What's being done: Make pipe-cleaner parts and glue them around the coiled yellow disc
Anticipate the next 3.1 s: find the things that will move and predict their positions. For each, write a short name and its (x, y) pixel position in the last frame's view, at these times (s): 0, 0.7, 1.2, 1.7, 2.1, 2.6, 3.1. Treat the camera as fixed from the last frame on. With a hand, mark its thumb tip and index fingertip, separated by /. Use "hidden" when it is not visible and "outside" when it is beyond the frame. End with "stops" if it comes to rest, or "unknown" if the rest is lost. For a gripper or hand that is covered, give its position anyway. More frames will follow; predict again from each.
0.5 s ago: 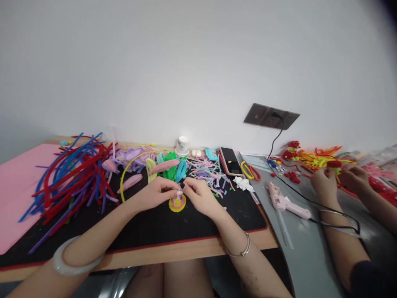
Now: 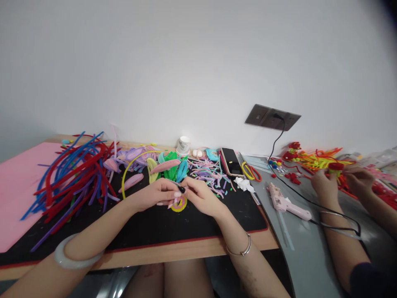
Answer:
left hand: (183, 193)/(176, 204) (183, 192)/(182, 197) (184, 198)/(181, 204) stops

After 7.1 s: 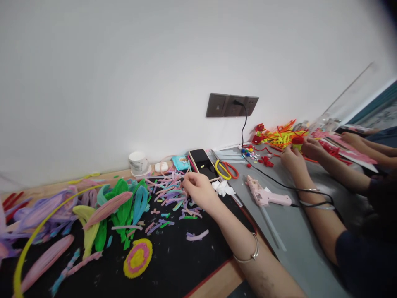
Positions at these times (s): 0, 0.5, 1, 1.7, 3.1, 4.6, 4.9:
light blue pipe-cleaner petals: (140, 203) (140, 203) (140, 203) (115, 219) (96, 226) (114, 228) (114, 228)
right hand: (186, 182)/(187, 191) (152, 180)/(151, 177) (170, 167)/(164, 165) (149, 185)/(147, 181) (147, 186)/(142, 189) (170, 176)/(168, 178) (178, 176)/(175, 179)

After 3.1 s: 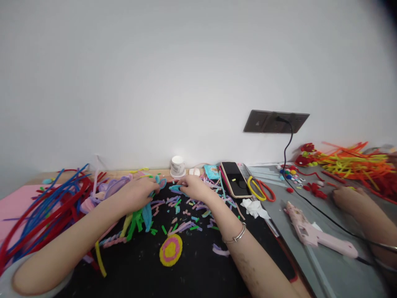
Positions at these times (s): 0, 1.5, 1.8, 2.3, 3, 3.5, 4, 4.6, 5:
short pink pipe-cleaner piece: hidden hidden hidden hidden (199, 189) (180, 215) (175, 225) (172, 223) (172, 224)
light blue pipe-cleaner petals: (148, 211) (165, 199) stops
left hand: (148, 195)/(158, 197) (175, 190)/(175, 194) (185, 186)/(186, 190) (188, 194)/(192, 196) (203, 190)/(201, 193) (188, 205)/(185, 218) (181, 213)/(181, 224) (177, 212)/(178, 219) (177, 212)/(177, 222)
right hand: (183, 189)/(179, 190) (204, 184)/(202, 185) (210, 186)/(207, 187) (218, 182)/(209, 182) (198, 181)/(202, 184) (214, 196)/(212, 196) (220, 189)/(218, 189) (212, 204)/(210, 206) (218, 195)/(214, 197)

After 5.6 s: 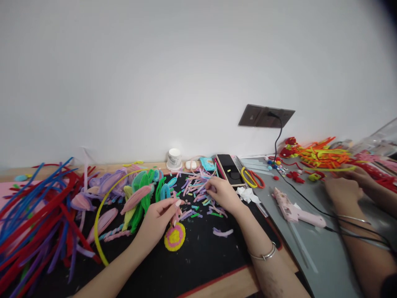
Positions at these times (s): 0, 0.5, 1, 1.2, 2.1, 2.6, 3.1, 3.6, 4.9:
short pink pipe-cleaner piece: (177, 213) (177, 214) (176, 213) (176, 214) (174, 211) (174, 212) (177, 207) (182, 231) (185, 231)
short lilac pipe-cleaner piece: hidden hidden hidden hidden (202, 181) (200, 179) (181, 207) (187, 232) (189, 228)
left hand: (182, 202)/(182, 210) (183, 202)/(183, 210) (181, 202)/(185, 199) (181, 203)/(185, 200) (176, 199)/(180, 198) (179, 201)/(180, 200) (182, 203)/(181, 212) (192, 221)/(187, 234) (193, 224)/(187, 244)
right hand: (212, 191)/(207, 191) (211, 183)/(213, 184) (213, 181)/(212, 182) (209, 185)/(204, 178) (204, 190)/(203, 191) (207, 186)/(204, 186) (185, 211)/(186, 214) (186, 214)/(187, 210) (185, 216)/(190, 219)

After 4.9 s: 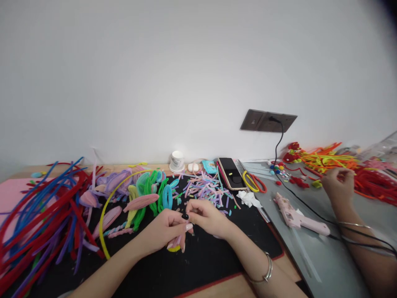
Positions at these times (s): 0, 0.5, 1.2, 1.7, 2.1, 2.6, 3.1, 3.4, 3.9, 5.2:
short pink pipe-cleaner piece: (185, 230) (186, 227) (185, 229) (187, 219) (180, 227) (186, 221) (181, 229) (188, 221) (178, 232) (188, 224)
short lilac pipe-cleaner piece: (189, 228) (189, 225) (187, 227) (188, 218) (182, 228) (188, 221) (182, 233) (188, 221) (180, 235) (189, 224)
left hand: (193, 224)/(187, 243) (191, 222)/(183, 236) (190, 221)/(183, 234) (186, 215)/(186, 225) (186, 218)/(180, 231) (187, 217)/(184, 229) (188, 221)/(181, 233) (187, 220)/(185, 231) (187, 223)/(178, 233) (188, 223)/(183, 236)
right hand: (186, 216)/(190, 219) (186, 216)/(194, 222) (188, 215)/(196, 222) (190, 210)/(195, 218) (189, 215)/(188, 216) (190, 216)/(195, 219) (188, 218)/(192, 221) (190, 217)/(197, 218) (188, 222)/(190, 222) (190, 218)/(196, 223)

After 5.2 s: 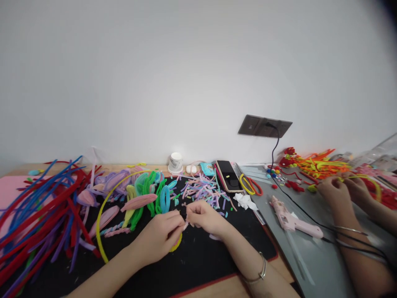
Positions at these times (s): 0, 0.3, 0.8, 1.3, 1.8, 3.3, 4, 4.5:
short pink pipe-cleaner piece: (185, 225) (178, 229) (185, 225) (177, 230) (185, 216) (181, 213) (181, 215) (184, 210)
short lilac pipe-cleaner piece: (186, 224) (180, 233) (186, 224) (178, 233) (187, 219) (182, 213) (182, 214) (187, 209)
left hand: (185, 224)/(180, 237) (186, 220)/(179, 233) (186, 224)/(178, 237) (184, 221)/(176, 234) (184, 215)/(182, 225) (182, 213)/(177, 224) (182, 215)/(174, 228) (180, 212)/(174, 223)
right hand: (187, 219)/(193, 224) (184, 218)/(185, 218) (187, 217)/(194, 227) (186, 215)/(187, 220) (183, 213)/(188, 215) (185, 213)/(183, 218) (185, 211)/(190, 217) (184, 212)/(183, 210)

